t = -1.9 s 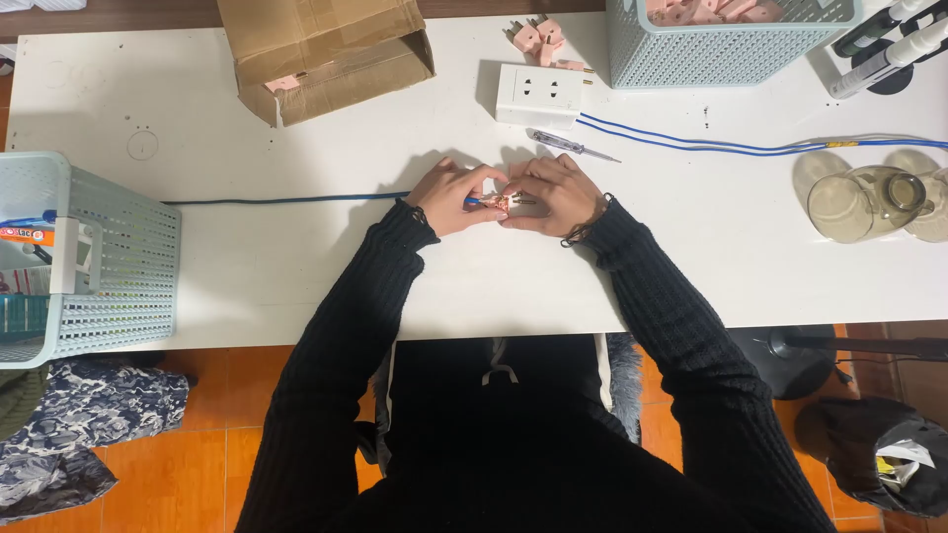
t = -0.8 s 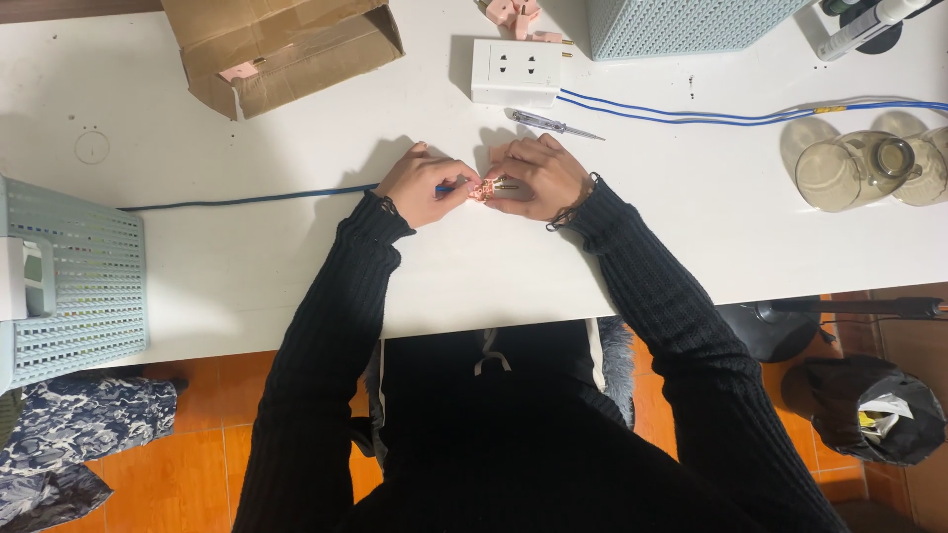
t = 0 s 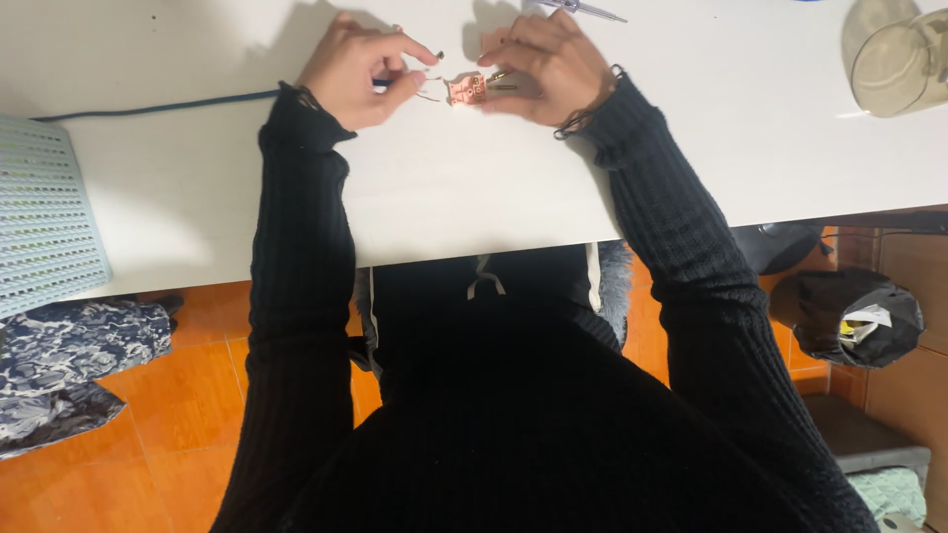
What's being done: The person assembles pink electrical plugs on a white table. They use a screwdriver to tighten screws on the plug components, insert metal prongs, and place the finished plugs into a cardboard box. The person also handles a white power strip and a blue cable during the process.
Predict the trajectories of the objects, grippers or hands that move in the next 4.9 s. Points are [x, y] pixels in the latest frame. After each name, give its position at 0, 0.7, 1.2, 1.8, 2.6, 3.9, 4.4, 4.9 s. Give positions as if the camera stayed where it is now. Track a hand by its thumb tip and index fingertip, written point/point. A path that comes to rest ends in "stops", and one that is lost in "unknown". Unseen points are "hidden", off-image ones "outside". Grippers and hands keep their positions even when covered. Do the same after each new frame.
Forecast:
dark blue cable: [185, 104] [218, 98] [225, 94] [202, 90] [198, 92] [191, 92] [208, 90] [204, 89]
left hand: [427, 74]/[431, 66] [475, 80]/[472, 71] [486, 77]/[482, 77] [486, 85]/[478, 79] [480, 83]/[474, 73] [481, 94]/[472, 90] [482, 81]/[470, 86] [484, 93]/[467, 81]
right hand: [482, 113]/[485, 65] [503, 74]/[509, 65] [497, 82]/[505, 75] [504, 81]/[506, 74] [495, 81]/[494, 75] [505, 88]/[514, 76] [501, 87]/[494, 78] [488, 95]/[488, 88]

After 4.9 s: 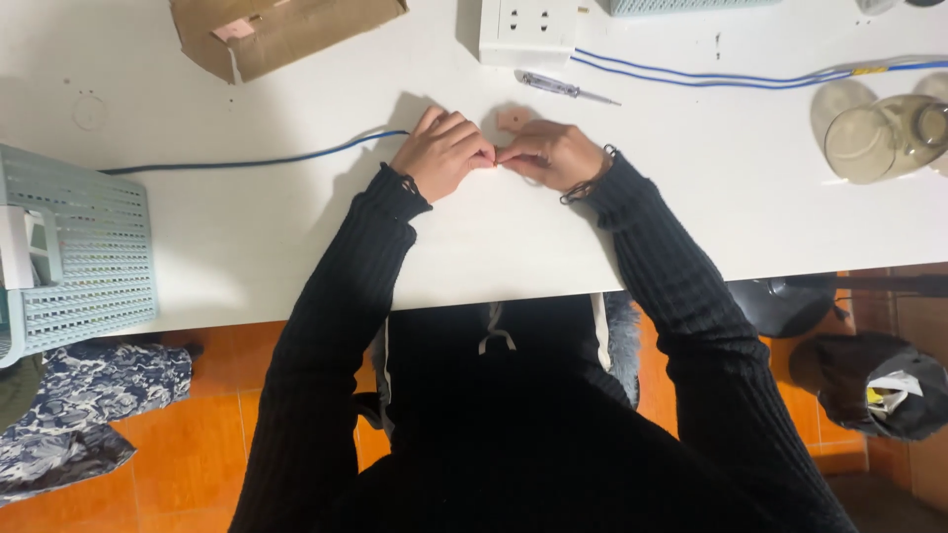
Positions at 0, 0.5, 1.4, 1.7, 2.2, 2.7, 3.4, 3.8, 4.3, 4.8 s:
clear-handled screwdriver: [564, 89] [564, 89] [564, 89] [564, 89] [564, 89] [564, 89] [562, 86] [567, 103] [527, 134] [509, 142]
left hand: [496, 165]/[482, 155] [495, 167]/[487, 154] [432, 133]/[433, 122] [482, 162]/[477, 139] [490, 165]/[487, 144] [490, 170]/[487, 147] [491, 166]/[483, 152] [492, 169]/[488, 153] [497, 165]/[484, 152] [498, 163]/[480, 156]
right hand: [500, 166]/[500, 160] [495, 171]/[496, 161] [494, 171]/[496, 142] [490, 172]/[497, 144] [490, 172]/[499, 143] [525, 119]/[543, 91] [554, 101]/[552, 72] [558, 97]/[565, 90] [530, 113]/[537, 92] [521, 122]/[517, 100]

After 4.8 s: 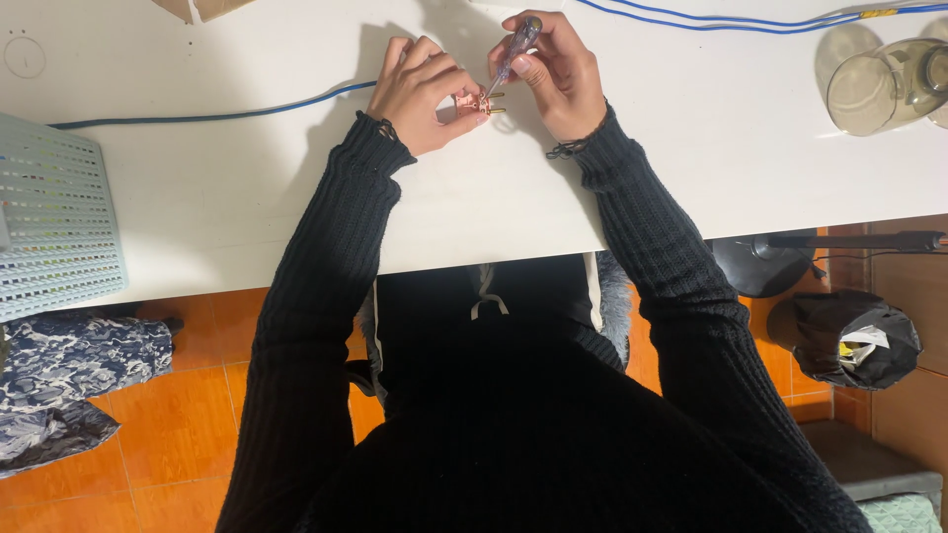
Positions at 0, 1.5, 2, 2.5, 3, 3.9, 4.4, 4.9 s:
pink plug body with prongs: [472, 102] [471, 103] [474, 102] [465, 97] [462, 70] outside outside [430, 16]
pink plug cover: [501, 68] [498, 61] [482, 81] [466, 93] [462, 68] outside outside [430, 16]
clear-handled screwdriver: [512, 53] [553, 54] [540, 64] [513, 52] [496, 19] [507, 33] [499, 46] [515, 32]
brass plug prong: [496, 95] [494, 93] hidden hidden hidden hidden outside hidden
left hand: [488, 109]/[469, 102] [481, 122]/[476, 87] [464, 115]/[453, 96] [458, 113]/[452, 87] [460, 72]/[471, 38] outside outside [422, 23]/outside
right hand: [516, 56]/[510, 32] [492, 72]/[505, 43] [476, 101]/[483, 70] [469, 111]/[472, 79] [463, 91]/[463, 53] [473, 47]/[468, 43] [457, 76]/[452, 72] [466, 60]/[465, 52]

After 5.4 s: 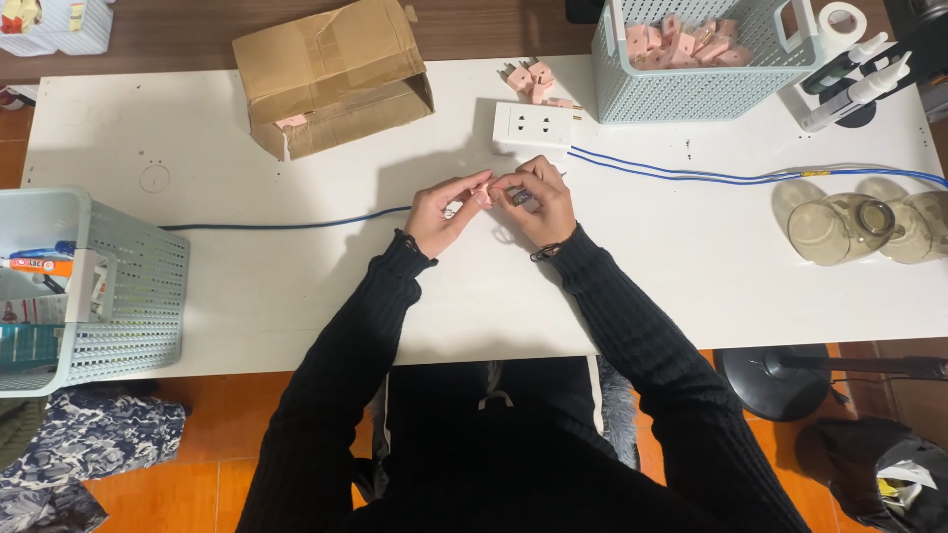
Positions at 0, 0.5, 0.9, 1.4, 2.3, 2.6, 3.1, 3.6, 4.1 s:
pink plug body with prongs: [483, 192] [491, 187] [485, 194] [487, 196] [461, 169] [454, 165] [438, 150] [447, 155] [480, 174]
pink plug cover: [483, 192] [491, 186] [485, 192] [487, 195] [461, 169] [454, 165] [438, 150] [447, 155] [480, 174]
clear-handled screwdriver: [536, 190] [539, 197] [533, 199] [532, 198] [531, 202] [526, 203] [524, 200] [517, 199] [532, 194]
small dark screw: [474, 209] [474, 209] [474, 209] [474, 209] [474, 209] [474, 209] [475, 208] [471, 207] [485, 185]
brass plug prong: hidden hidden hidden hidden [476, 159] [470, 156] [445, 136] [454, 139] [488, 159]
left hand: [484, 199]/[489, 171] [481, 198]/[483, 167] [483, 206]/[490, 177] [486, 206]/[492, 178] [461, 180]/[461, 155] [452, 174]/[451, 156] [434, 158]/[434, 152] [444, 160]/[444, 156] [477, 177]/[479, 172]
right hand: [490, 191]/[496, 188] [484, 194]/[495, 176] [483, 196]/[496, 178] [485, 195]/[495, 177] [485, 210]/[486, 200] [484, 213]/[485, 206] [485, 210]/[483, 199] [474, 210]/[480, 203] [493, 190]/[495, 181]

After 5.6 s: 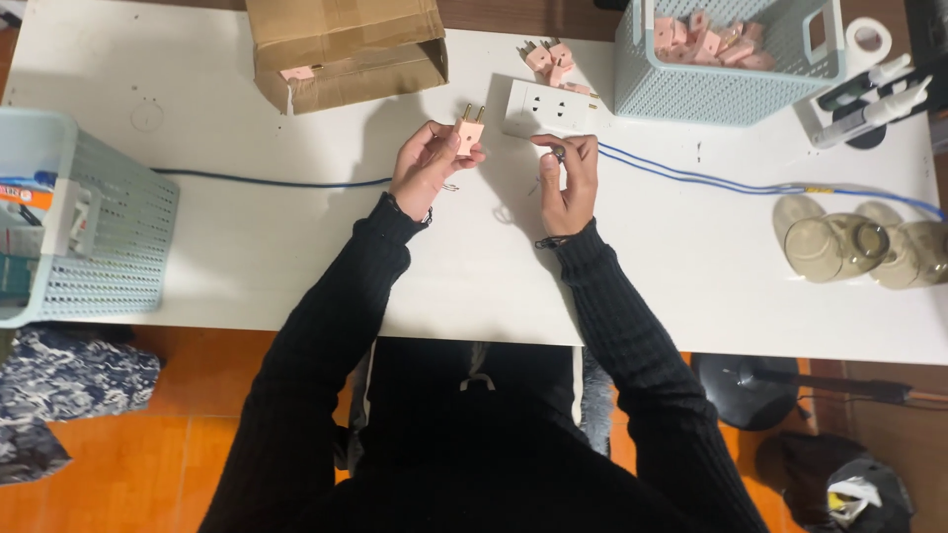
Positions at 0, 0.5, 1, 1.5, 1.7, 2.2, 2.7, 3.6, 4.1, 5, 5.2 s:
pink plug body with prongs: [468, 136] [451, 122] [465, 126] [472, 131] [471, 131] [477, 136] [476, 144] [474, 152] [472, 161] [469, 167] [470, 169]
pink plug cover: [468, 136] [452, 123] [465, 127] [472, 132] [471, 131] [477, 136] [476, 144] [474, 152] [472, 161] [469, 167] [470, 169]
clear-handled screwdriver: [557, 152] [528, 148] [520, 158] [520, 158] [524, 163] [518, 162] [516, 164] [516, 162] [514, 178] [513, 188] [513, 188]
small dark screw: [468, 138] [452, 125] [465, 128] [475, 135] [477, 137] hidden hidden hidden hidden hidden hidden
brass plug prong: [467, 111] [449, 98] [463, 102] [472, 107] [473, 111] [483, 119] [484, 129] [481, 135] [481, 146] stops
left hand: [458, 136]/[461, 139] [442, 124]/[444, 129] [453, 126]/[455, 138] [465, 132]/[467, 139] [468, 140]/[457, 143] [479, 153]/[464, 145] [476, 158]/[465, 148] [476, 165]/[463, 158] [471, 174]/[462, 165] [470, 182]/[459, 173] [471, 181]/[459, 174]
right hand: [551, 155]/[534, 139] [531, 156]/[542, 152] [520, 161]/[526, 152] [521, 160]/[525, 154] [520, 163]/[523, 158] [514, 166]/[526, 158] [504, 174]/[521, 153] [518, 163]/[517, 159] [511, 182]/[517, 176] [508, 193]/[518, 183] [509, 192]/[515, 184]

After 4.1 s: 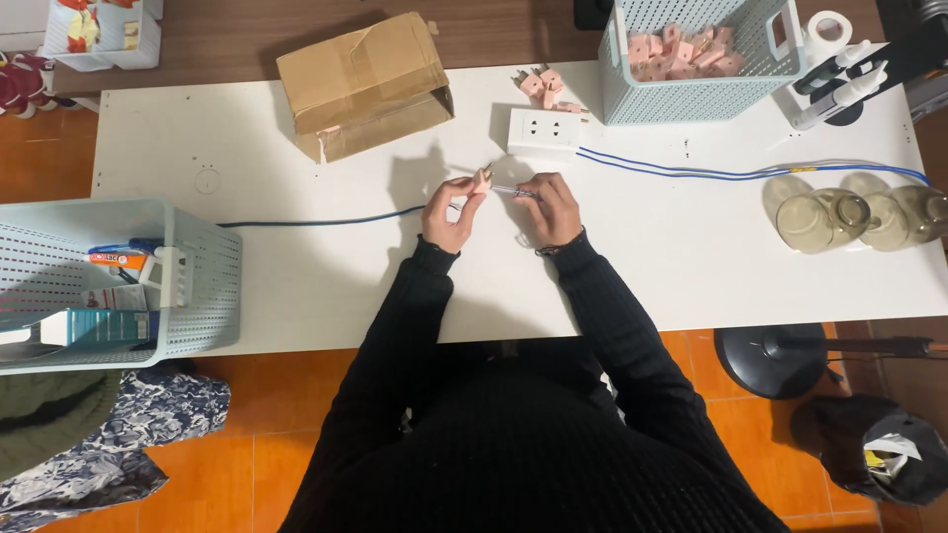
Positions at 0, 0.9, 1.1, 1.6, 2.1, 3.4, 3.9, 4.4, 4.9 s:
clear-handled screwdriver: [518, 191] [519, 199] [519, 199] [520, 202] [522, 209] [506, 209] [507, 202] [516, 207] [526, 199]
brass plug prong: [487, 169] [484, 173] [485, 174] [485, 175] [484, 172] [461, 168] [470, 172] [480, 173] [498, 188]
left hand: [481, 193]/[473, 186] [482, 199]/[471, 193] [482, 199]/[472, 194] [482, 200]/[471, 194] [479, 199]/[471, 195] [453, 189]/[462, 186] [467, 199]/[460, 191] [478, 200]/[470, 195] [483, 212]/[473, 196]
right hand: [516, 194]/[521, 188] [515, 203]/[523, 194] [516, 203]/[520, 196] [517, 204]/[520, 198] [515, 210]/[517, 205] [510, 211]/[510, 200] [515, 204]/[511, 198] [509, 211]/[515, 207] [520, 205]/[525, 198]

